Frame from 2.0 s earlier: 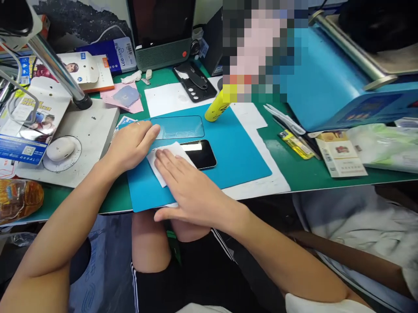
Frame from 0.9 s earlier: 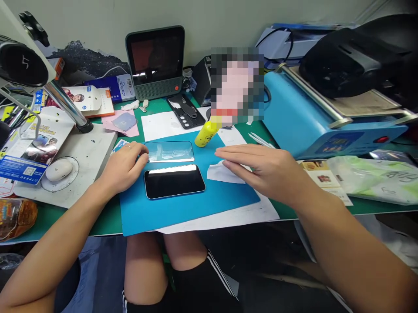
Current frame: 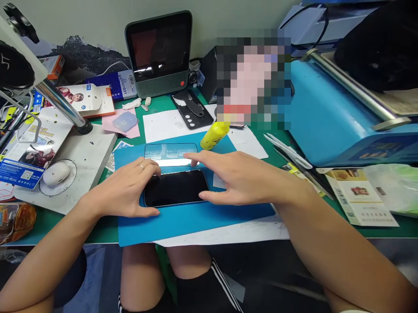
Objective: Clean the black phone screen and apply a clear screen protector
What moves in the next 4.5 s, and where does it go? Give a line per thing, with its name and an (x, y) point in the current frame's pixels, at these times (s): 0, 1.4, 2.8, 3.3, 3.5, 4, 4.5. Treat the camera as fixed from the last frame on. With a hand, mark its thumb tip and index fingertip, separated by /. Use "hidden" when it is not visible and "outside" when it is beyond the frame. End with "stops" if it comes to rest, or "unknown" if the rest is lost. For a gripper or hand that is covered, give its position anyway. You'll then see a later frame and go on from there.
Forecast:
clear glass screen protector: (170, 154) (174, 157) (195, 154) (224, 163) (271, 172) (200, 234) (193, 185)
left hand: (160, 212)/(158, 181) (141, 159)/(149, 147) (137, 157)/(117, 137) (155, 165)/(144, 151) (148, 168)/(156, 151) (175, 232)/(177, 225) (169, 206)/(165, 170)
right hand: (198, 190)/(183, 159) (207, 154)/(201, 151) (205, 198)/(176, 135) (205, 213)/(189, 143) (279, 226)/(183, 157) (239, 238)/(159, 218) (306, 159)/(209, 127)

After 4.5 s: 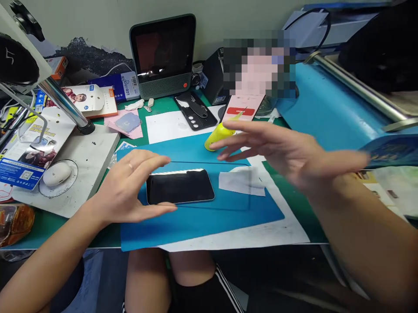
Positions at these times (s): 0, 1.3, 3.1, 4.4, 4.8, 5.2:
clear glass screen protector: (201, 186) (189, 189) (183, 190) stops
left hand: (175, 208)/(172, 170) (173, 211)/(162, 176) (166, 207)/(163, 178) (167, 208)/(163, 179) (166, 206)/(163, 178) (168, 210)/(162, 174)
right hand: (330, 157)/(216, 127) (210, 197)/(198, 164) unknown

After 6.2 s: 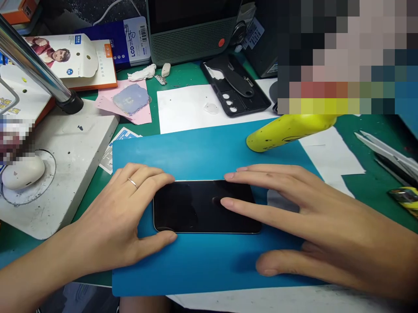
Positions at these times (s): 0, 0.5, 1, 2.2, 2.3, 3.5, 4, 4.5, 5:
clear glass screen protector: (206, 207) (206, 205) (207, 206) (207, 206) (207, 206) (227, 276) (279, 302) (233, 219) (214, 212)
left hand: (169, 223)/(175, 183) (170, 222)/(176, 182) (170, 224)/(174, 184) (169, 219)/(173, 180) (168, 220)/(175, 182) outside/(160, 267) unknown
right hand: (252, 251)/(223, 205) (247, 223)/(231, 177) (250, 220)/(228, 177) stops

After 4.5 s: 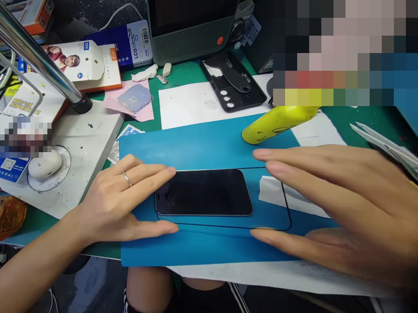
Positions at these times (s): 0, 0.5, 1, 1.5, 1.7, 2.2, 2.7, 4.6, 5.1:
clear glass screen protector: (221, 198) (214, 196) (213, 197) (211, 195) (210, 196) (207, 194) (198, 193) (212, 197) (213, 197)
left hand: (179, 227)/(176, 176) (177, 214)/(174, 174) (176, 215)/(176, 174) (174, 212)/(176, 176) (176, 213)/(176, 177) (171, 207)/(174, 177) (169, 205)/(177, 177) (172, 214)/(181, 172) (175, 216)/(180, 174)
right hand: (251, 218)/(255, 173) (239, 203)/(222, 170) (237, 206)/(218, 181) (236, 207)/(218, 182) (236, 206)/(218, 181) (235, 205)/(220, 181) (237, 209)/(223, 173) (241, 202)/(221, 170) (241, 198)/(218, 169)

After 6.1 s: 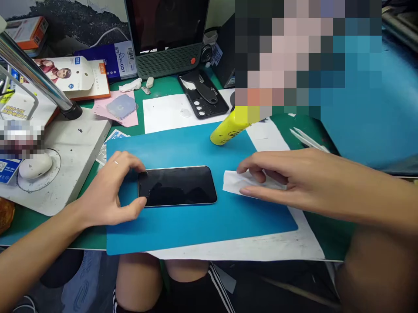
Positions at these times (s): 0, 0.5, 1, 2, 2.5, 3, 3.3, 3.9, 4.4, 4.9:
white cleaning cloth: (251, 182) (234, 170) (211, 172) (173, 196) (171, 197) (149, 201) (169, 199) (160, 196) (152, 190) (173, 186)
left hand: (142, 194)/(144, 175) (146, 196)/(147, 176) (157, 210)/(157, 171) (156, 208)/(158, 172) (155, 207)/(158, 171) (153, 206)/(155, 174) (156, 208)/(157, 168) (154, 206)/(154, 159) stops
right hand: (240, 185)/(242, 181) (235, 165)/(235, 170) (221, 169)/(217, 165) (182, 193)/(171, 196) (179, 198)/(163, 197) (148, 212)/(137, 196) (171, 220)/(157, 201) (157, 223)/(147, 192) (149, 227)/(140, 188) (167, 231)/(159, 181)

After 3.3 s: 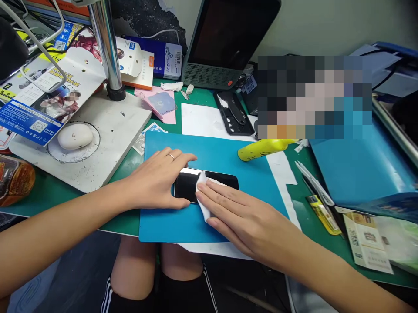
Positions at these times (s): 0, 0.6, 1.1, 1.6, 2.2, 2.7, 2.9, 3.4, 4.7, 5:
white cleaning cloth: (204, 195) (197, 190) (190, 182) (211, 183) (213, 182) (240, 202) (231, 182) (239, 183) (205, 192) (213, 198)
left hand: (189, 201)/(196, 164) (186, 199)/(192, 155) (186, 197)/(193, 155) (190, 198)/(194, 157) (189, 197)/(196, 154) (190, 195)/(194, 156) (190, 195)/(194, 156) (190, 196)/(193, 161) (190, 200)/(193, 163) (200, 222)/(200, 160)
right hand: (208, 214)/(193, 195) (195, 214)/(184, 184) (189, 217)/(180, 179) (205, 223)/(197, 176) (217, 221)/(206, 177) (232, 258)/(229, 193) (224, 237)/(222, 178) (225, 232)/(233, 176) (204, 224)/(193, 193) (208, 224)/(197, 195)

